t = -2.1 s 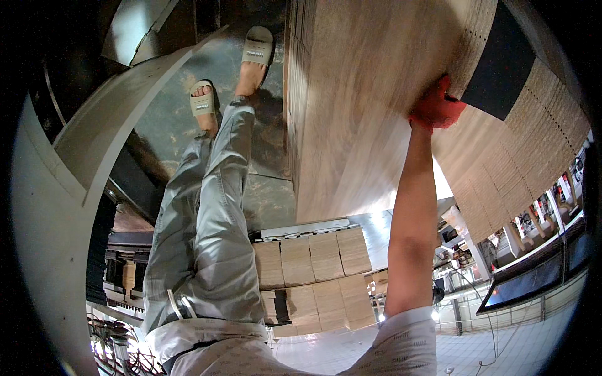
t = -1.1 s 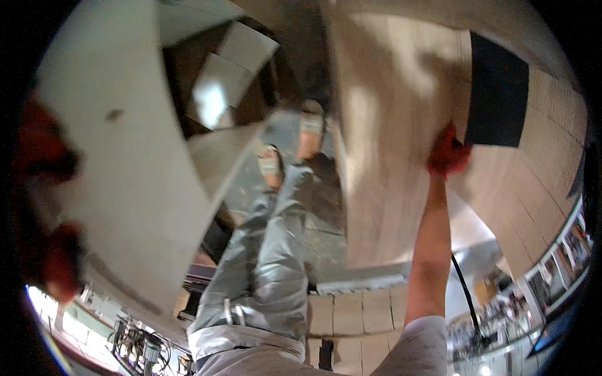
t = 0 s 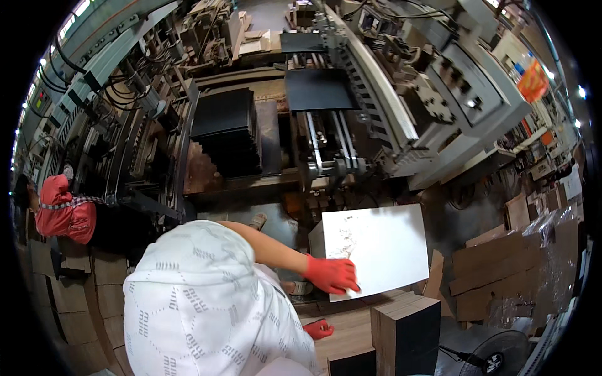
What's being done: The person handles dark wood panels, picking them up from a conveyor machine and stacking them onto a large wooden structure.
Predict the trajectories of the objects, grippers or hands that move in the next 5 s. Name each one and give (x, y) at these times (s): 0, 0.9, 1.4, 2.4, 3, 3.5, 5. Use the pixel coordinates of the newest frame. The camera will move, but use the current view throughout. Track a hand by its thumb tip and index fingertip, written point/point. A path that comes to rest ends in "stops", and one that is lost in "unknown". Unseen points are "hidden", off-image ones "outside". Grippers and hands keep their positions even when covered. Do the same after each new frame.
dark square wood panel: (320, 89) (320, 89) (320, 89) (320, 89) (322, 88) (308, 117) (359, 250)
dark square wood panel: (222, 113) (231, 115) (230, 117) (224, 134) (218, 120) (272, 93) (325, 93)
left hand: (343, 291)/(357, 289) (211, 140)/(203, 140) (209, 147)/(205, 147) (204, 161)/(204, 156) (195, 137)/(196, 137) (252, 101)/(253, 103) (307, 100)/(308, 110)
right hand: (327, 323)/(331, 326) (323, 146)/(331, 149) (319, 146)/(327, 149) (314, 142)/(325, 144) (322, 114)/(329, 122) (312, 174)/(321, 176) (333, 283)/(342, 299)

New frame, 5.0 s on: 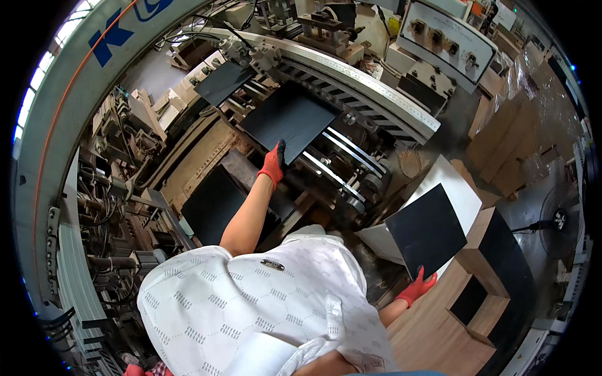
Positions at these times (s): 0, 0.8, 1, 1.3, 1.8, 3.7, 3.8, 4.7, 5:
dark square wood panel: (426, 231) (425, 230) (425, 230) (426, 227) (425, 223) (417, 224) (417, 224) (417, 224) hidden
dark square wood panel: (290, 120) (286, 121) (292, 121) (294, 122) (282, 126) (301, 161) (307, 163) (425, 249) (427, 230)
dark square wood panel: (214, 205) (214, 205) (214, 205) (214, 205) (214, 205) (251, 166) (256, 159) (285, 122) (290, 122)
left hand: (280, 140)/(287, 146) (272, 139)/(281, 137) (279, 147)/(279, 143) (267, 139)/(279, 136) (267, 147)/(280, 146) (236, 194)/(239, 192) (242, 187)/(244, 185) (264, 141)/(277, 138) (266, 139)/(278, 135)
right hand: (423, 267)/(436, 270) (422, 270)/(437, 269) (412, 272)/(435, 266) (412, 270)/(436, 265) (413, 269)/(436, 267) (358, 204)/(359, 192) (362, 208)/(362, 196) (402, 302)/(419, 294) (417, 281)/(427, 273)

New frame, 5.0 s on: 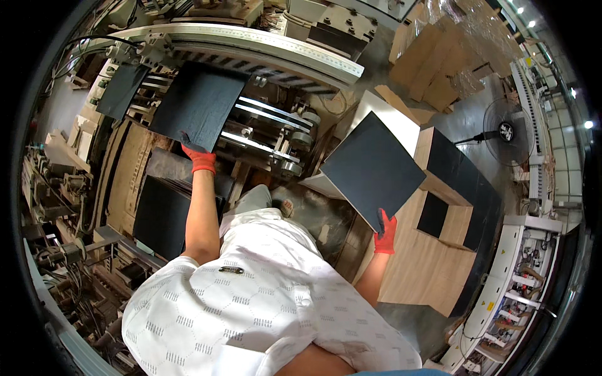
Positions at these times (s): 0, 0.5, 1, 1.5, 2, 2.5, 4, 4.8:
dark square wood panel: (373, 170) (371, 158) (333, 175) (333, 175) (333, 175) (333, 175) (333, 175) hidden
dark square wood panel: (199, 104) (195, 110) (198, 106) (200, 102) (210, 98) (243, 143) (380, 186) (373, 156)
dark square wood panel: (165, 216) (165, 216) (165, 216) (172, 214) (182, 220) (162, 195) (202, 102) (205, 103)
left hand: (181, 130)/(192, 121) (182, 135)/(194, 126) (178, 244)/(180, 259) (191, 250)/(192, 255) (192, 254)/(187, 252) (171, 231)/(171, 230) (182, 126)/(190, 117) (187, 154)/(196, 151)
right hand: (377, 218)/(384, 208) (380, 191)/(391, 190) (281, 153)/(285, 142) (217, 125)/(228, 116) (224, 123)/(231, 117) (288, 174)/(287, 162) (382, 228)/(389, 219) (370, 172)/(374, 169)

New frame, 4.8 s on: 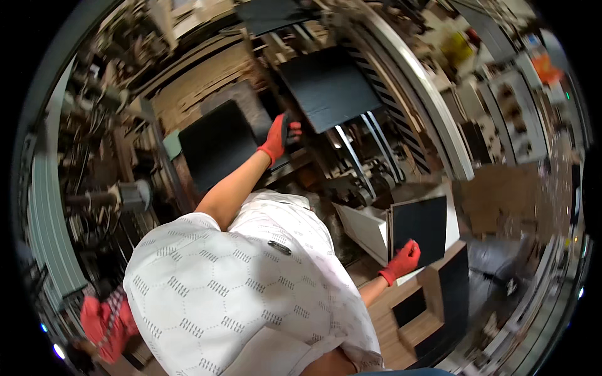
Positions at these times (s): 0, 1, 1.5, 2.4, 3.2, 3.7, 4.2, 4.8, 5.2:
dark square wood panel: (419, 231) hidden hidden hidden (428, 199) hidden hidden hidden hidden
dark square wood panel: (329, 87) (342, 82) (327, 90) (399, 214) (420, 236) (417, 228) stops
dark square wood panel: (218, 144) (237, 142) (216, 153) (324, 85) (325, 87) (321, 88) (323, 84) (326, 83) (322, 96)
dark square wood panel: hidden hidden hidden (215, 145) (215, 145) (215, 145) (217, 147) (223, 154) (220, 159)
left hand: (283, 114)/(290, 117) (240, 192)/(232, 192) (214, 178)/(220, 182) (310, 101)/(303, 101) (304, 96)/(309, 97) (297, 107)/(302, 109) (213, 178)/(200, 184) (221, 198)/(220, 197) (210, 191)/(205, 182)
right hand: (409, 241)/(412, 241) (333, 122)/(339, 115) (329, 134)/(334, 112) (383, 276)/(391, 261) (398, 265)/(407, 264) (404, 259)/(416, 262) (341, 148)/(340, 143) (345, 116)/(336, 114) (346, 130)/(343, 128)

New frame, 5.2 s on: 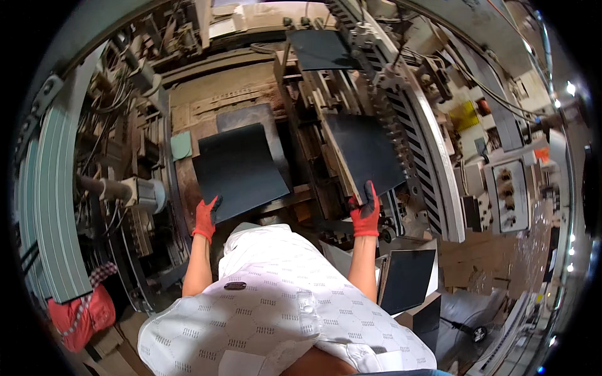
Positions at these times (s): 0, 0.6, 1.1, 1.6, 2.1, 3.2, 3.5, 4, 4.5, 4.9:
dark square wood panel: (366, 155) (381, 226) (393, 287) (415, 288) (410, 279) (409, 277) (409, 277) (409, 277) (409, 277) hidden
dark square wood panel: (241, 177) (350, 143) (363, 137) (358, 137) (354, 140) (357, 138) (368, 143) (354, 181) (388, 230) (395, 293)
dark square wood panel: hidden (243, 162) (243, 162) (243, 162) (243, 162) (240, 161) (242, 161) (230, 176) (341, 148) (357, 137)
left hand: (220, 204)/(217, 194) (332, 158)/(328, 156) (335, 144)/(335, 144) (337, 144)/(334, 142) (325, 150)/(329, 154) (217, 189)/(206, 184) (214, 194)/(209, 187) (199, 187)/(199, 184) (318, 147)/(315, 144) (335, 132)/(330, 133)
right hand: (371, 186)/(367, 184) (369, 281)/(380, 265) (360, 331)/(369, 327) (388, 313)/(395, 311) (395, 302)/(403, 305) (367, 175)/(359, 168) (362, 181)/(368, 180) (347, 228)/(357, 217) (371, 289)/(378, 272) (352, 333)/(359, 330)

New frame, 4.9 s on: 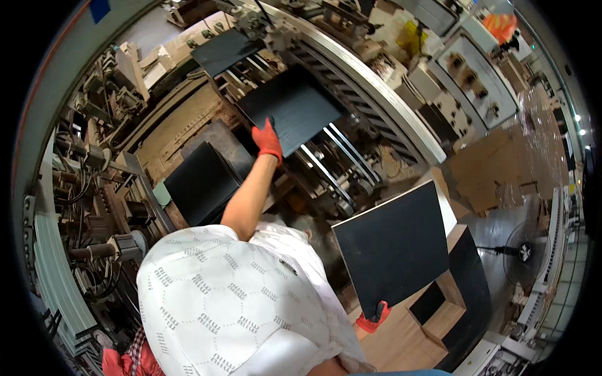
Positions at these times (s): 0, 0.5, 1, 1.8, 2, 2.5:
dark square wood panel: (392, 246) (424, 241) (415, 225) (417, 223) (417, 223) (423, 235)
left hand: (267, 115)/(265, 118) (266, 113)/(262, 114) (266, 117)/(263, 117) (393, 205)/(396, 188) (399, 213)/(398, 210) (398, 214)/(399, 211)
right hand: (378, 302)/(386, 296) (400, 282)/(406, 276) (399, 265)/(406, 271) (277, 311)/(269, 309) (270, 315)/(262, 311) (327, 298)/(322, 294)

